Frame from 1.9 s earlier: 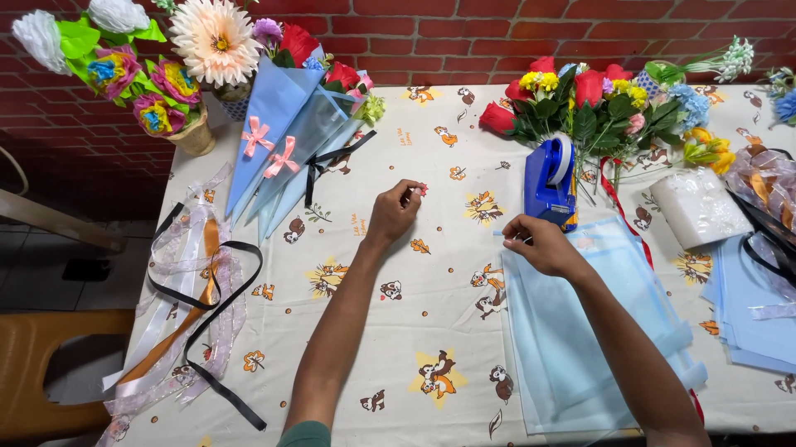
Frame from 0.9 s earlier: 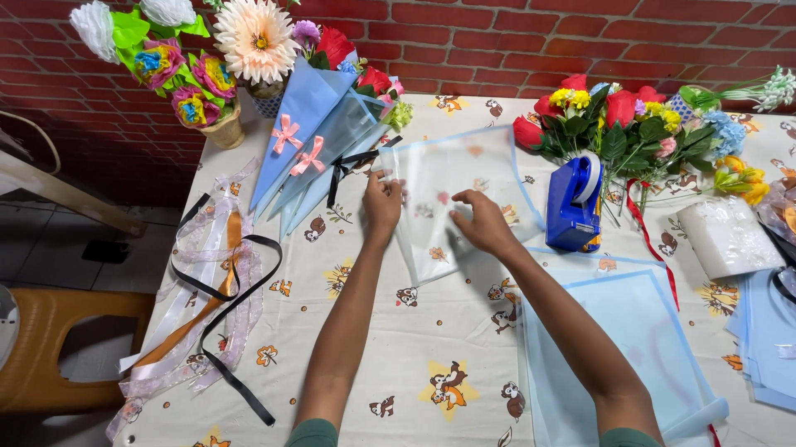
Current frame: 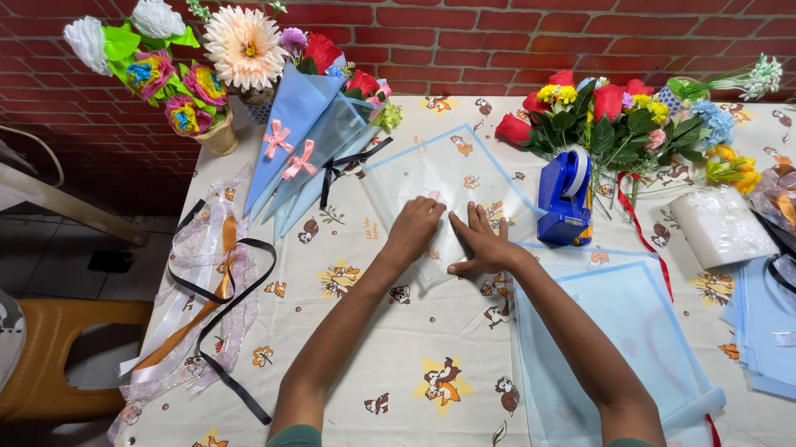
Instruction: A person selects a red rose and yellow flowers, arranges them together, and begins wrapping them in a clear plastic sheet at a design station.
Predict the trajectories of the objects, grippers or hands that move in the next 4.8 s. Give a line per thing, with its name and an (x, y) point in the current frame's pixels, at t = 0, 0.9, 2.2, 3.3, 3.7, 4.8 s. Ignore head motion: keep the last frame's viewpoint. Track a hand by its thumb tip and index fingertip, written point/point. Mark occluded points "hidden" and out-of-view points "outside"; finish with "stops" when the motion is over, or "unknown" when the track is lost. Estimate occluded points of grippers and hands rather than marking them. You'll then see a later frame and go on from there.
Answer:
clear plastic sheet with blue border: (445, 201) (437, 206) (430, 212) (431, 210) stops
left hand: (433, 220)/(442, 211) (446, 296)/(450, 263) (459, 338)/(437, 303) (445, 190)/(448, 188) (430, 197)/(432, 192) (438, 202)/(443, 197)
right hand: (447, 273)/(451, 214) (448, 246)/(450, 213) (424, 216)/(438, 188) (433, 221)/(444, 186) (440, 201)/(445, 182) (607, 152)/(607, 150)

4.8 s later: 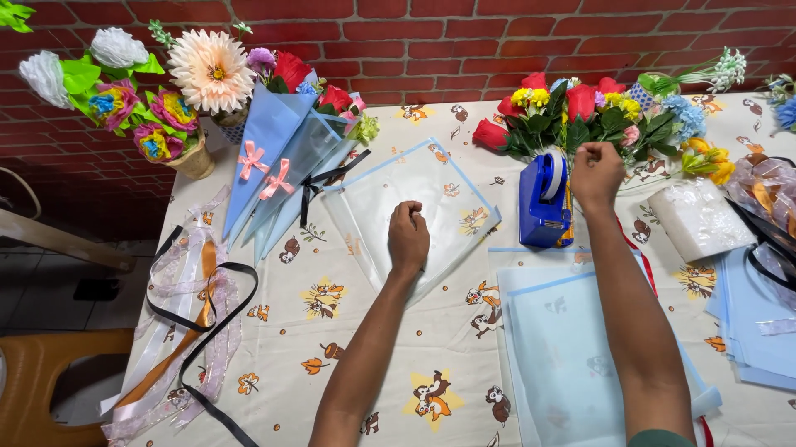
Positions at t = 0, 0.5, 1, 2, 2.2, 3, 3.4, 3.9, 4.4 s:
red rose with stem: (580, 112) (583, 113) (581, 107) (423, 77) (382, 103) (376, 145) (378, 164) (370, 168) (391, 165)
left hand: (414, 214)/(419, 209) (417, 215)/(422, 208) (417, 216)/(423, 209) (408, 181)/(415, 175) (409, 185)/(410, 173) (403, 191)/(401, 185) (400, 195)/(393, 190) (396, 194)/(381, 195) (395, 185)/(392, 182)
right hand: (579, 153)/(579, 151) (576, 176)/(577, 175) (583, 168)/(585, 168) (450, 154)/(448, 150) (412, 179)/(410, 177) (400, 219)/(403, 218) (395, 233)/(395, 229) (397, 242)/(396, 241) (403, 236)/(401, 239)

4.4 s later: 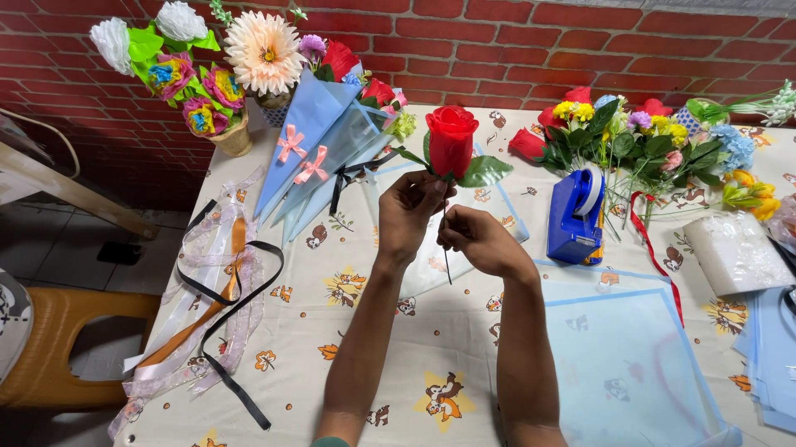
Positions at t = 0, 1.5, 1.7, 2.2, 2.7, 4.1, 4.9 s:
red rose with stem: (450, 161) (464, 165) (469, 169) (473, 170) (478, 167) (409, 138) (385, 132)
left hand: (445, 182)/(440, 179) (464, 195)/(425, 187) (465, 197)/(426, 187) (466, 201)/(427, 192) (471, 199)/(439, 193) (416, 170)/(417, 170) (396, 166)/(396, 164)
right hand: (441, 234)/(439, 237) (444, 229)/(445, 231) (443, 231)/(447, 234) (448, 234)/(446, 237) (458, 232)/(451, 233) (434, 259)/(432, 260) (444, 259)/(439, 253)

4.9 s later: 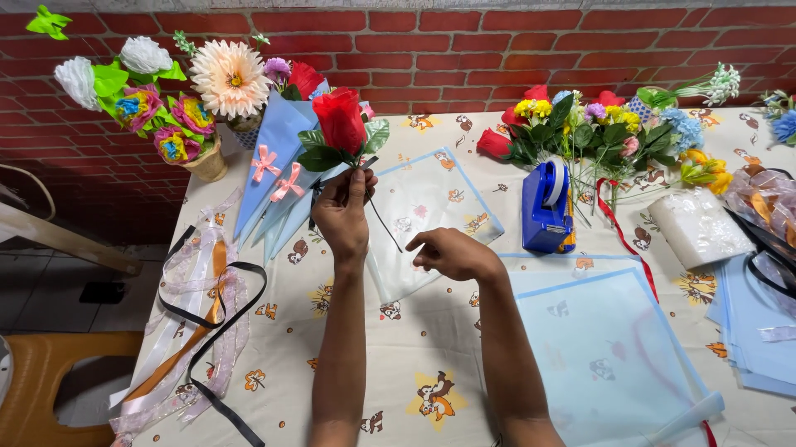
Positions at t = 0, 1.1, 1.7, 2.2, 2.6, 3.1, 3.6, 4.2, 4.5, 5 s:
red rose with stem: (346, 142) (399, 147) (411, 147) (411, 148) (417, 151) (418, 150) (395, 150) (400, 153) (390, 151) (434, 161)
yellow flower sprig: (534, 113) (534, 113) (538, 111) (538, 110) (541, 108) (574, 48) (468, 104) (442, 132) (434, 141) (458, 148)
left hand: (360, 172)/(360, 170) (390, 177)/(393, 183) (397, 176)/(400, 177) (398, 177)/(399, 180) (403, 178)/(405, 181) (404, 177)/(407, 175) (408, 179)/(407, 176) (414, 183)/(409, 178) (407, 181)/(403, 176) (437, 194)/(429, 188)
right hand: (417, 258)/(413, 253) (567, 170)/(565, 167) (563, 173)/(558, 171) (563, 168)/(560, 162) (563, 163)/(561, 157) (570, 117)/(574, 113) (459, 192)/(464, 176) (438, 213)/(442, 198) (431, 225)/(434, 212) (432, 225)/(433, 213)

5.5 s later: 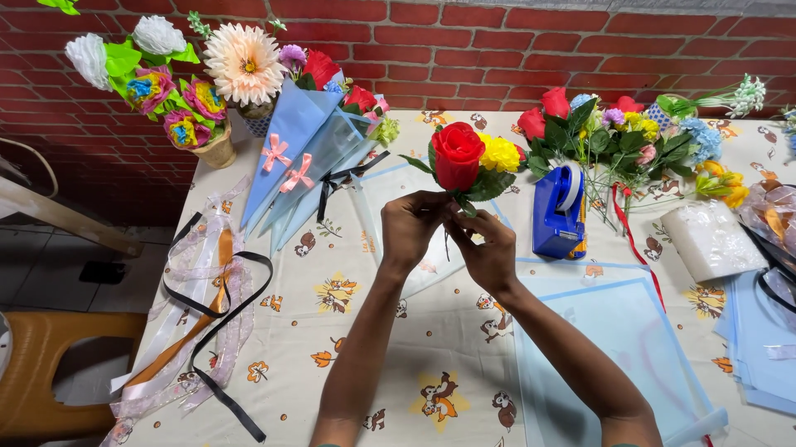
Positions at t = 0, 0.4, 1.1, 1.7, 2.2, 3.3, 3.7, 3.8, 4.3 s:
red rose with stem: (456, 171) (445, 184) (435, 176) (447, 180) (447, 182) (434, 188) stops
yellow flower sprig: (495, 161) (476, 162) (469, 159) (480, 166) (483, 168) (467, 174) stops
left hand: (455, 207)/(450, 195) (448, 216)/(448, 206) (453, 211)/(447, 212) (456, 216)/(451, 212) (453, 218)/(452, 213) (449, 219)/(447, 218) (446, 224)/(447, 218) (447, 226)/(449, 220) (452, 226)/(450, 218)
right hand: (450, 223)/(451, 222) (451, 224)/(448, 228) (448, 245)/(443, 241) (442, 254)/(443, 247) (439, 255)/(439, 246) (530, 205)/(526, 204) (615, 181)/(621, 185) (608, 187)/(615, 189) (606, 190)/(603, 190)

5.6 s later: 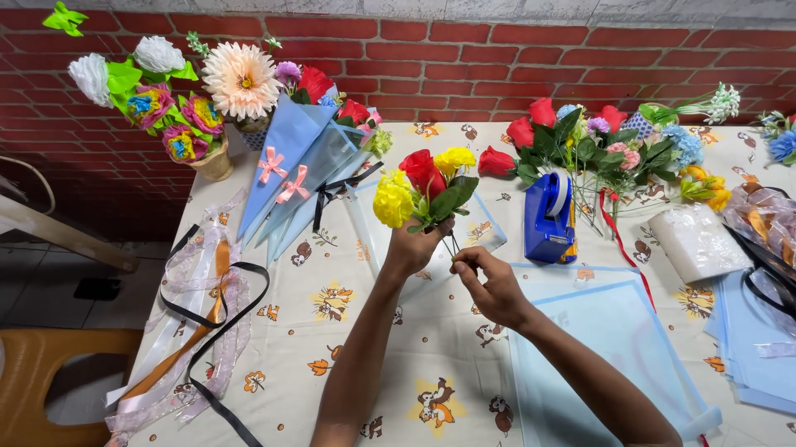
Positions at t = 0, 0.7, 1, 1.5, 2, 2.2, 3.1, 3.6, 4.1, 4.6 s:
red rose with stem: (427, 184) (428, 181) (427, 183) (428, 183) (437, 185) (436, 186) (394, 159) (439, 136) (438, 134) (454, 129)
yellow flower sprig: (455, 168) (456, 166) (456, 168) (457, 168) (465, 171) (464, 173) (424, 144) (474, 121) (473, 118) (489, 115)
yellow flower sprig: (397, 201) (409, 194) (406, 198) (395, 196) (399, 192) (397, 190) (348, 161) (390, 124) (401, 125) (389, 135)
left hand: (450, 221)/(444, 216) (453, 222)/(446, 220) (452, 226)/(444, 218) (458, 225)/(451, 227) (451, 236)/(454, 230) (456, 228)/(454, 230) (411, 197)/(401, 191) (411, 189)/(406, 183) (420, 193)/(415, 184) (414, 195)/(407, 191)
right hand: (460, 264)/(454, 260) (464, 253)/(463, 249) (462, 251)/(460, 246) (458, 252)/(454, 243) (456, 250)/(456, 248) (456, 251)/(454, 249) (414, 218)/(414, 215) (431, 200)/(429, 196) (432, 200)/(435, 192) (438, 195)/(440, 186)

